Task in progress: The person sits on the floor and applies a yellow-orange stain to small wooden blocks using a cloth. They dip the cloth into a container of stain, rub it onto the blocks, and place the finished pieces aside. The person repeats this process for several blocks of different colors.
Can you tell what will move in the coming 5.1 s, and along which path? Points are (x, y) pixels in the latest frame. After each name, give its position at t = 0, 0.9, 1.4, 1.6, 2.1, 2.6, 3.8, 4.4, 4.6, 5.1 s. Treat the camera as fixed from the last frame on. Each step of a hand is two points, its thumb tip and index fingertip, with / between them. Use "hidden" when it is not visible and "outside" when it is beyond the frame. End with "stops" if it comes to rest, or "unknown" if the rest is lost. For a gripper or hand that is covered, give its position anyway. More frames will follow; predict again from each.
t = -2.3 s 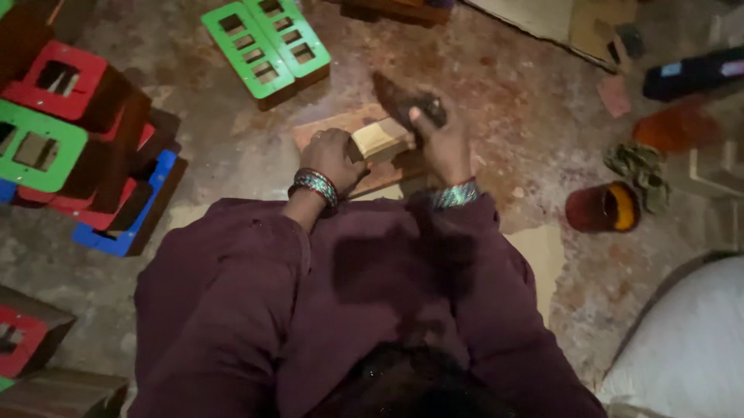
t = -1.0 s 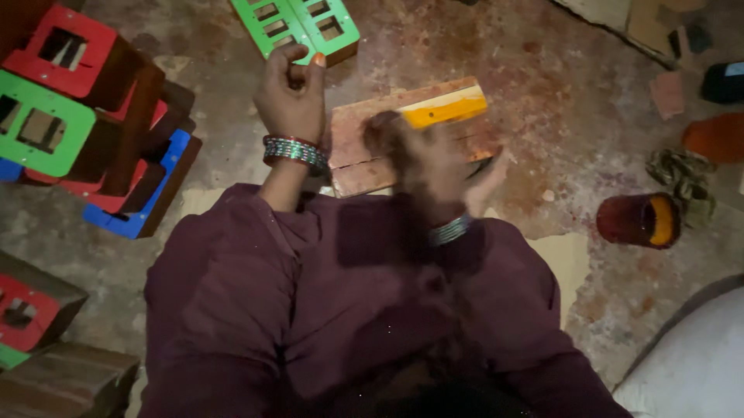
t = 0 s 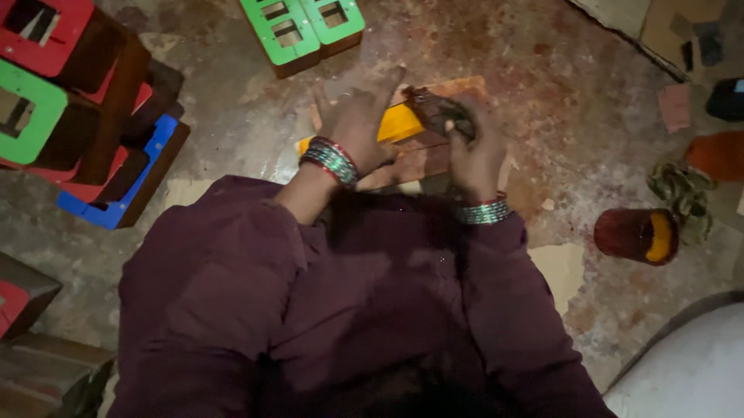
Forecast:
dark stain-soaked cloth: (442, 114) (512, 109) (500, 111) (492, 108) (455, 118) (521, 120) (439, 114) (450, 109) (471, 109) (499, 130)
wooden box with green slotted face: (370, 132) (411, 105) (412, 110) (411, 108) (394, 114) (418, 114) (419, 113) (403, 113) (406, 126) (373, 108)
left hand: (389, 153)/(397, 69) (408, 131)/(397, 56) (404, 136)/(396, 63) (404, 133)/(396, 60) (398, 141)/(406, 36) (418, 141)/(399, 65) (394, 136)/(381, 50) (372, 139)/(380, 69) (376, 172)/(383, 80) (397, 121)/(399, 61)
right hand: (452, 126)/(460, 103) (530, 124)/(533, 99) (513, 134)/(524, 105) (503, 124)/(511, 95) (467, 140)/(477, 106) (519, 132)/(538, 104) (467, 146)/(470, 117) (471, 126)/(468, 92) (481, 120)/(492, 93) (504, 139)/(506, 110)

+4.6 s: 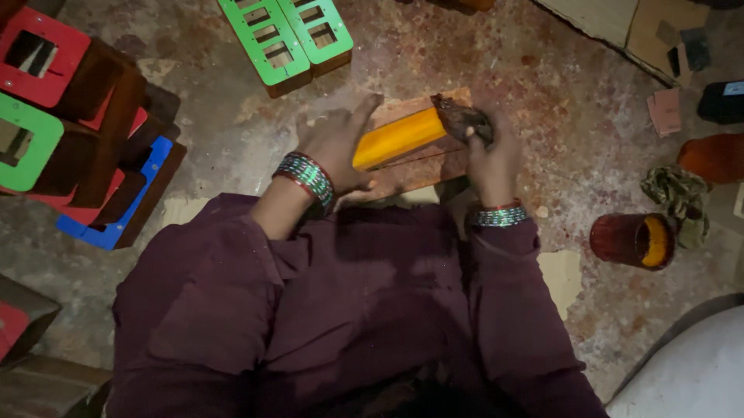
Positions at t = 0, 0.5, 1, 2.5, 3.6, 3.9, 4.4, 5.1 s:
dark stain-soaked cloth: (463, 120) (491, 140) (510, 123) (517, 134) (490, 128) (476, 163) (469, 156) (489, 134)
wooden box with green slotted face: (399, 139) (363, 124) (422, 120) (410, 108) (409, 133) (403, 125) (395, 122) (394, 127)
left hand: (371, 185)/(374, 95) (390, 134)/(389, 77) (402, 152)/(393, 79) (400, 149)/(358, 55) (402, 157)/(383, 90) (396, 148)/(366, 67) (377, 145)/(357, 62) (366, 153)/(362, 67)
right hand: (473, 130)/(483, 104) (496, 149)/(497, 121) (534, 145)/(531, 110) (522, 144)/(533, 119) (504, 146)/(511, 114) (479, 170)/(480, 142) (486, 156)/(487, 136) (501, 139)/(507, 118)

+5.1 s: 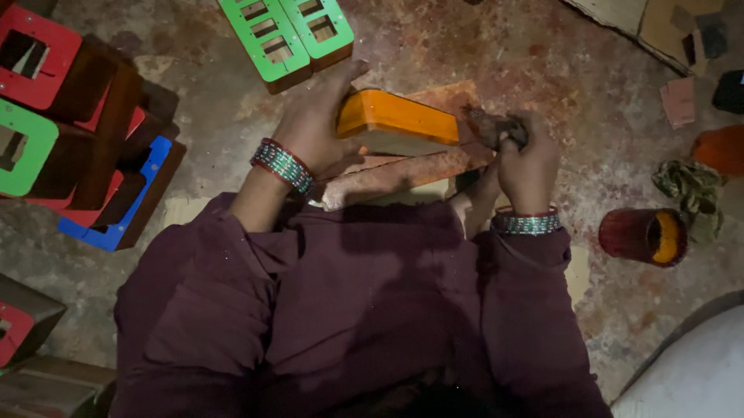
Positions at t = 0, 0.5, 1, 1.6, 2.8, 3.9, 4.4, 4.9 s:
dark stain-soaked cloth: (495, 128) (525, 119) (525, 111) (535, 105) (510, 66) (506, 80) (522, 89) (541, 79)
wooden box with green slotted face: (398, 123) (421, 126) (401, 129) (378, 93) outside stops
wooden box with red slotted face: (22, 316) (22, 316) (22, 316) (22, 316) (22, 316) hidden (392, 115) (384, 141)
left hand: (369, 148)/(364, 60) (366, 148)/(398, 83) (393, 169)/(397, 111) (393, 106)/(379, 83) unknown
right hand: (507, 132)/(514, 111) (536, 127)/(546, 109) (530, 124)/(541, 102) (537, 117)/(550, 96) (514, 69)/(520, 44) (508, 72)/(517, 61) (526, 85)/(535, 66) (546, 85)/(550, 68)

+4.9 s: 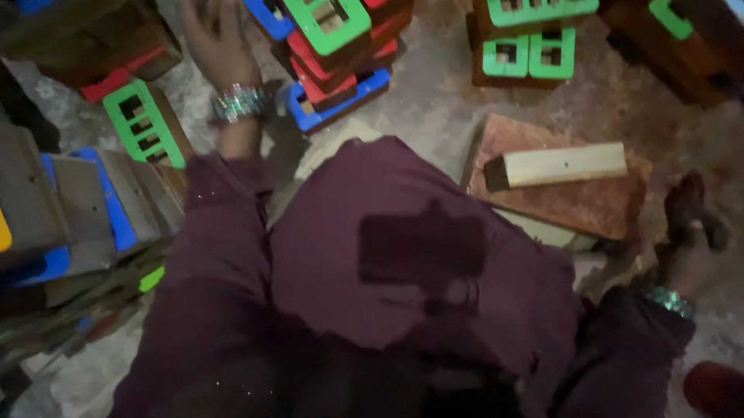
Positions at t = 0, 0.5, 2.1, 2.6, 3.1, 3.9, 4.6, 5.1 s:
dark stain-soaked cloth: (693, 211) (695, 235) (691, 266) (695, 267) (623, 211) (588, 179) (532, 190) (497, 208)
stack of red, green and blue wooden boxes: (335, 49) (338, 31) outside outside stops
right hand: (694, 219)/(709, 206) (691, 246)/(697, 236) (690, 274)/(709, 267) (694, 276)/(711, 272) (617, 228)/(636, 215) (583, 193)/(583, 162) (574, 236)/(565, 199) (569, 246)/(562, 213)

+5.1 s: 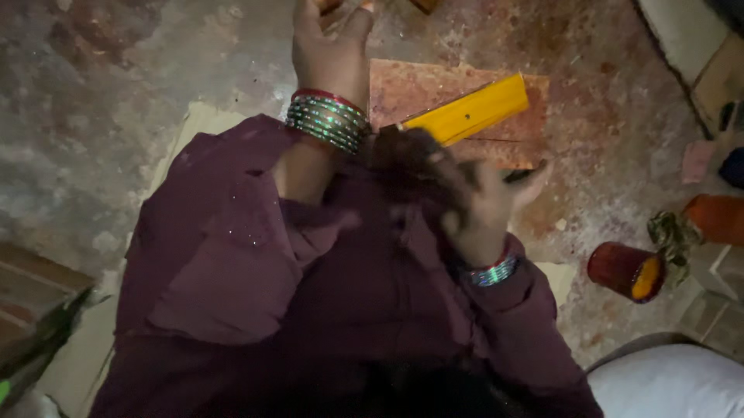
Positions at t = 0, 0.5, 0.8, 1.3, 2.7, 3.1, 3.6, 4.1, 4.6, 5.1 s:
dark stain-soaked cloth: (409, 154) (396, 148) (518, 107) (515, 147) (589, 149) (590, 155) (579, 149) (571, 145) (542, 132) (563, 147)
wooden box with red slotted face: (459, 116) (459, 116) (468, 109) (430, 101) (521, 136) (520, 109) (518, 123) (516, 114) (518, 98) (489, 118)
left hand: (363, 13)/outside (356, 29)/outside (428, 124)/(416, 39) (446, 122)/(476, 33) (464, 164)/(474, 62) (468, 139)/(465, 32) (459, 141)/(470, 39) (440, 130)/(458, 31) (454, 131)/(463, 11) (458, 151)/(485, 66)
right hand: (484, 178)/(473, 146) (491, 168)/(488, 134) (528, 125)/(541, 97) (536, 159)/(544, 135) (600, 177)/(615, 146) (598, 186)/(610, 144) (589, 163)/(606, 143) (576, 153)/(599, 134) (545, 144)/(566, 124) (567, 155)/(585, 136)

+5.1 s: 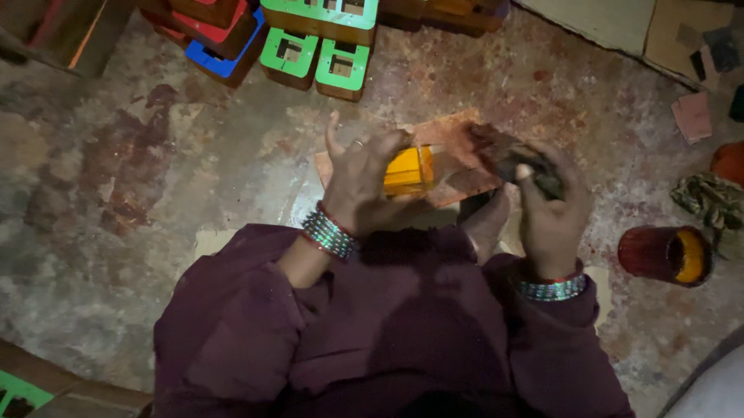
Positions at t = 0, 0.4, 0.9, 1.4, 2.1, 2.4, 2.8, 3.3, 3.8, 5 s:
dark stain-soaked cloth: (514, 159) (481, 158) (484, 173) (486, 150) (477, 154) (438, 175) (466, 165) (453, 159) (511, 152) (512, 146)
wooden box with red slotted face: (401, 172) (419, 166) (418, 162) (421, 164) (414, 166) (348, 180) (437, 153) (445, 156) (445, 163) (430, 152)
left hand: (427, 194)/(406, 125) (414, 197)/(374, 111) (407, 191)/(358, 102) (406, 192)/(363, 101) (387, 200)/(380, 124) (399, 186)/(377, 151) (414, 180)/(403, 129) (419, 185)/(411, 136) (416, 187)/(414, 140) (399, 177)/(398, 129)
right hand: (520, 165)/(529, 143) (497, 168)/(492, 143) (499, 177)/(498, 156) (498, 167)/(486, 144) (487, 161)/(494, 139) (454, 184)/(456, 160) (507, 193)/(503, 171) (488, 197)/(484, 170) (521, 173)/(521, 142) (517, 153)/(529, 129)

